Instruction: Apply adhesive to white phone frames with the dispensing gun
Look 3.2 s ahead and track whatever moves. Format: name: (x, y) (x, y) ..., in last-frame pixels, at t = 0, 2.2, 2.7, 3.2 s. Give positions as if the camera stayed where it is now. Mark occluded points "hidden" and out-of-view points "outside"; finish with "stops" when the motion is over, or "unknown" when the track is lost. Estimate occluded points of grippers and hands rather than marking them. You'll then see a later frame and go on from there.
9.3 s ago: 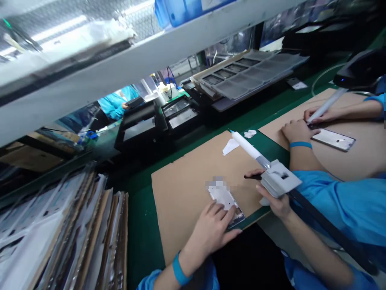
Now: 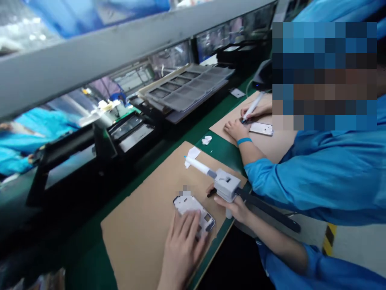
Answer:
grey adhesive dispensing gun: (226, 184) hidden (226, 193) (223, 185)
white phone frame: (194, 213) (164, 157) stops

